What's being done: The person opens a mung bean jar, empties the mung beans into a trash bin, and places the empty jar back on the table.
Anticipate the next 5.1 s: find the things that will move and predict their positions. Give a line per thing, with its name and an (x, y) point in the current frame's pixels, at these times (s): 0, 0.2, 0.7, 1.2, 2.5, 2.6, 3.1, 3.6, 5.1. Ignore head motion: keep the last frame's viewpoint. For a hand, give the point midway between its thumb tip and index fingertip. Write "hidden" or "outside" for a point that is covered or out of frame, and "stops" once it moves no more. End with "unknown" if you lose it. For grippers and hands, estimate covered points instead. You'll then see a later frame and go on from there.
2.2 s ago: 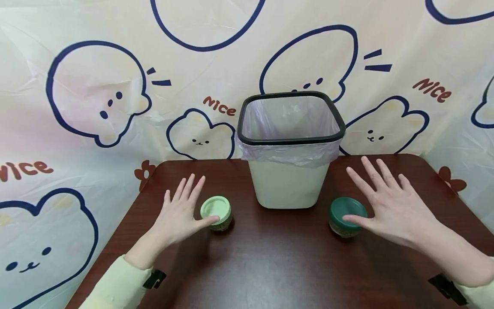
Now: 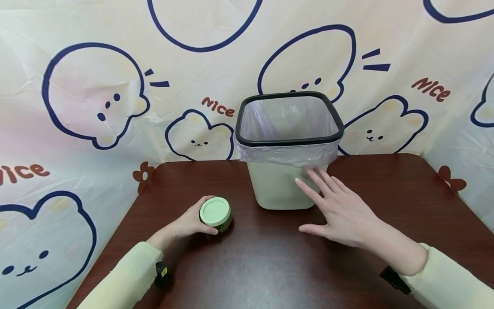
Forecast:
clear mung bean jar: (219, 222) (219, 222) (220, 222) (229, 224) (244, 219) stops
light green jar lid: (215, 211) (215, 211) (217, 211) (229, 213) (254, 213) stops
left hand: (213, 214) (214, 215) (216, 215) (227, 218) (251, 218) stops
right hand: (293, 204) (285, 203) (271, 207) (256, 209) (241, 212) stops

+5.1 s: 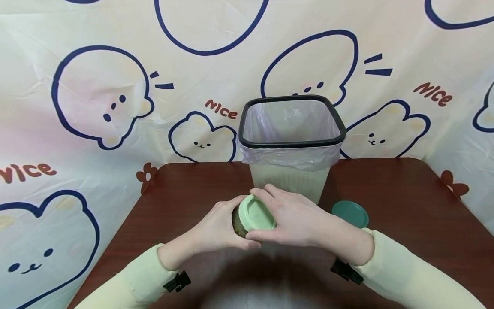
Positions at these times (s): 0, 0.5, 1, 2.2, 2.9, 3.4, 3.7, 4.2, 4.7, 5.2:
right hand: (244, 213) (243, 216) (241, 215) (240, 217) (240, 214) (244, 223) (240, 213) (245, 212) (244, 221) (237, 211)

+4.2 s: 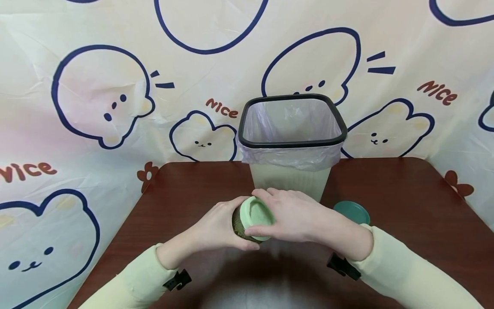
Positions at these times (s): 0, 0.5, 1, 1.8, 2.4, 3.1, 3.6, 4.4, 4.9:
right hand: (245, 212) (244, 221) (236, 211) (241, 214) (240, 221) (237, 208) (240, 214) (239, 222) (239, 203)

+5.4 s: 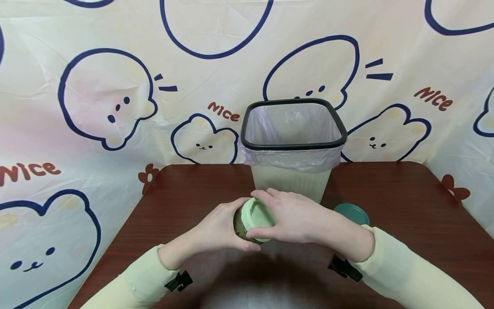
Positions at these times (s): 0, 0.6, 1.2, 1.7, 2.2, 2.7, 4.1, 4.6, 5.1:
light green jar lid: (260, 219) (259, 217) (260, 218) (259, 217) (260, 217) (261, 217) (300, 242) (301, 251) (302, 253)
right hand: (245, 214) (245, 218) (248, 223) (241, 211) (245, 217) (249, 222) (287, 243) (289, 251) (289, 255)

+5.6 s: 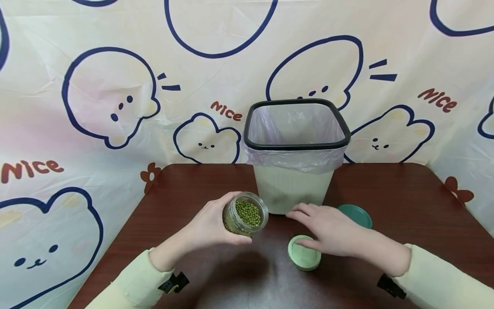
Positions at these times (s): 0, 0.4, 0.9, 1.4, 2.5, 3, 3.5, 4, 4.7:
clear mung bean jar: (245, 215) (243, 213) (244, 211) (239, 208) (212, 136) (225, 110) (237, 97) (254, 83) hidden
left hand: (246, 217) (243, 215) (244, 213) (240, 210) (214, 138) (228, 114) (240, 100) (255, 87) unknown
right hand: (286, 229) (296, 183) (309, 123) stops

